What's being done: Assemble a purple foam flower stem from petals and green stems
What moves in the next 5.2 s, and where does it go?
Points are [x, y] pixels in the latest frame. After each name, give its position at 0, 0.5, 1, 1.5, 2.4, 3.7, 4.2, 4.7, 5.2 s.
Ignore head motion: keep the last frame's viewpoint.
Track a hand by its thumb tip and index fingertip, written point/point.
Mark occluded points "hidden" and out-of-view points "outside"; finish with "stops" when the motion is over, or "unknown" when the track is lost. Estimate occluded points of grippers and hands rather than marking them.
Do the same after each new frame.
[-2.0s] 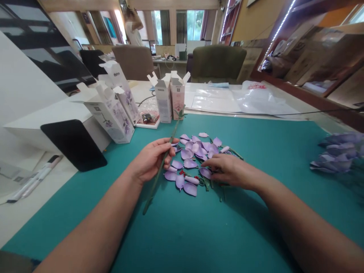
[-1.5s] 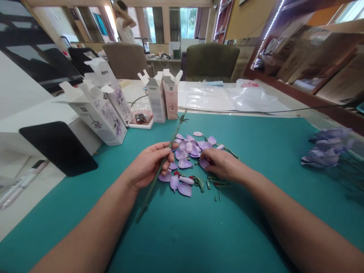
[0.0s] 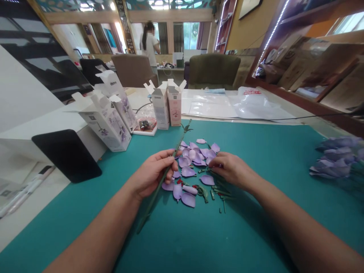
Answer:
long green flower stem: [168, 169] [167, 170] [164, 168] [155, 159] [150, 155] [154, 152] stops
left hand: [177, 158]/[181, 155] [177, 159]/[181, 155] [175, 157]/[178, 154] [164, 152]/[170, 147] [158, 148]/[163, 144] [160, 147]/[164, 144] stops
right hand: [214, 167]/[209, 169] [215, 174]/[213, 176] [218, 170]/[212, 171] [198, 165]/[190, 161] [195, 161]/[184, 157] [191, 154]/[188, 152] [200, 160]/[195, 160] [194, 161]/[190, 159] [207, 167]/[202, 164]

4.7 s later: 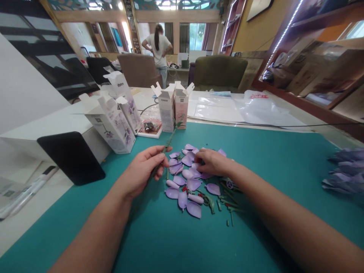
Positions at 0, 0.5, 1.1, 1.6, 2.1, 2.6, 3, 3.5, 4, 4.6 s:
long green flower stem: [161, 159] [160, 159] [161, 159] [163, 158] [163, 158] [164, 157] [166, 157] [167, 157] [169, 158] [170, 158]
purple foam petal: hidden hidden [238, 177] [238, 177] [238, 177] [238, 177] [238, 177] [238, 177] [238, 177] [251, 164]
left hand: [169, 155]/[172, 150] [169, 155]/[171, 150] [169, 155]/[172, 150] [171, 156]/[173, 151] [172, 156]/[173, 151] [171, 156]/[173, 152] [174, 158]/[172, 154] [175, 158]/[173, 153] [177, 159]/[175, 154] [177, 161]/[175, 154]
right hand: [200, 168]/[196, 165] [214, 175]/[209, 171] [215, 156]/[209, 154] [219, 170]/[214, 164] [221, 157]/[216, 153] [233, 150]/[227, 147] [234, 161]/[230, 157] [234, 158]/[231, 156] [243, 182]/[242, 178] [253, 164]/[256, 166]

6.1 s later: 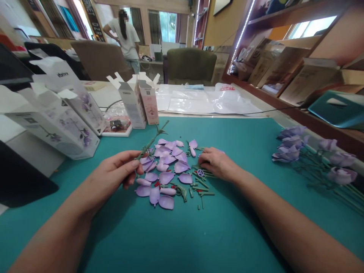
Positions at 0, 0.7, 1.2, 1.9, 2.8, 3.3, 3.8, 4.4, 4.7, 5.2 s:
purple foam petal: [185, 178] [185, 178] [185, 178] [185, 178] [185, 178] [185, 178] [187, 180] [191, 184] [193, 187] [193, 187]
left hand: [143, 161]/[144, 156] [144, 164]/[148, 157] [144, 166]/[149, 157] [145, 165]/[148, 157] [146, 165]/[149, 156] [144, 166]/[148, 157] [143, 165]/[148, 157] [139, 165]/[147, 157] [137, 165]/[145, 156] [135, 164]/[144, 156]
right hand: [202, 164]/[199, 166] [205, 156]/[202, 158] [205, 166]/[202, 168] [200, 165]/[194, 165] [199, 179]/[195, 180] [201, 172]/[198, 173] [200, 180]/[188, 186] [176, 177]/[165, 176] [169, 172]/[167, 174] [177, 151]/[176, 151]

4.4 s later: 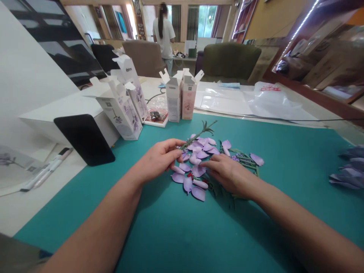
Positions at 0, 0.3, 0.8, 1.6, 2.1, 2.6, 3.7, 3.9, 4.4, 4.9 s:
long green flower stem: [180, 149] [178, 148] [177, 147] [178, 148] [174, 145] [166, 141] stops
left hand: [185, 151]/[188, 146] [182, 151]/[187, 145] [182, 150]/[186, 144] [182, 150]/[186, 146] [178, 147]/[181, 141] [170, 142]/[174, 135] stops
right hand: [210, 170]/[199, 168] [202, 165]/[200, 166] [212, 146]/[210, 146] [205, 186]/[205, 186] [210, 168]/[213, 170] [204, 155]/[196, 151] [205, 152]/[197, 150] [212, 151]/[202, 148] [208, 149]/[198, 145] [209, 143]/[203, 142]

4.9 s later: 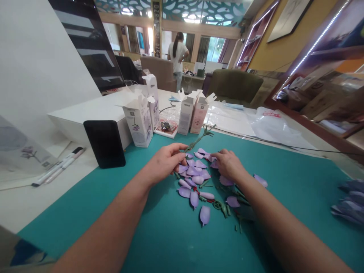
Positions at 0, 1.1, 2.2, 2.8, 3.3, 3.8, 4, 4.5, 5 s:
long green flower stem: [184, 152] [179, 149] [176, 148] [177, 148] [177, 148] [178, 147] [178, 147] [182, 151] [185, 152]
left hand: [187, 155]/[191, 150] [182, 152]/[185, 145] [178, 151]/[183, 144] [179, 151]/[183, 143] [179, 151]/[183, 142] [180, 151]/[183, 143] [182, 150]/[183, 144] [188, 153]/[187, 148] [192, 156]/[188, 151]
right hand: [216, 159]/[210, 157] [210, 158]/[207, 158] [189, 171]/[189, 165] [203, 162]/[199, 160] [186, 174]/[178, 167] [189, 168]/[181, 162] [199, 167]/[189, 159] [241, 174]/[229, 170] [241, 180]/[228, 171]

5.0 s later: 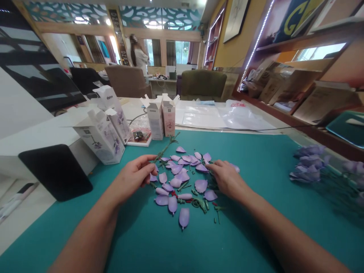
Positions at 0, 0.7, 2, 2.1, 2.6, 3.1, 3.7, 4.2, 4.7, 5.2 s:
long green flower stem: [152, 162] [155, 164] [159, 166] stops
purple foam petal: [201, 185] [201, 185] [201, 185] [201, 185] [201, 185] [203, 175] [202, 169] stops
left hand: [158, 164]/[158, 159] [160, 166]/[160, 160] [165, 168]/[164, 163] stops
right hand: [215, 174]/[204, 168] [220, 163]/[211, 163] [204, 168]/[204, 170] [204, 168]/[204, 170] [201, 174]/[199, 172] [204, 172]/[207, 176] [205, 165]/[207, 172] [209, 181]/[207, 185] [211, 182]/[208, 183] [206, 200]/[204, 204]

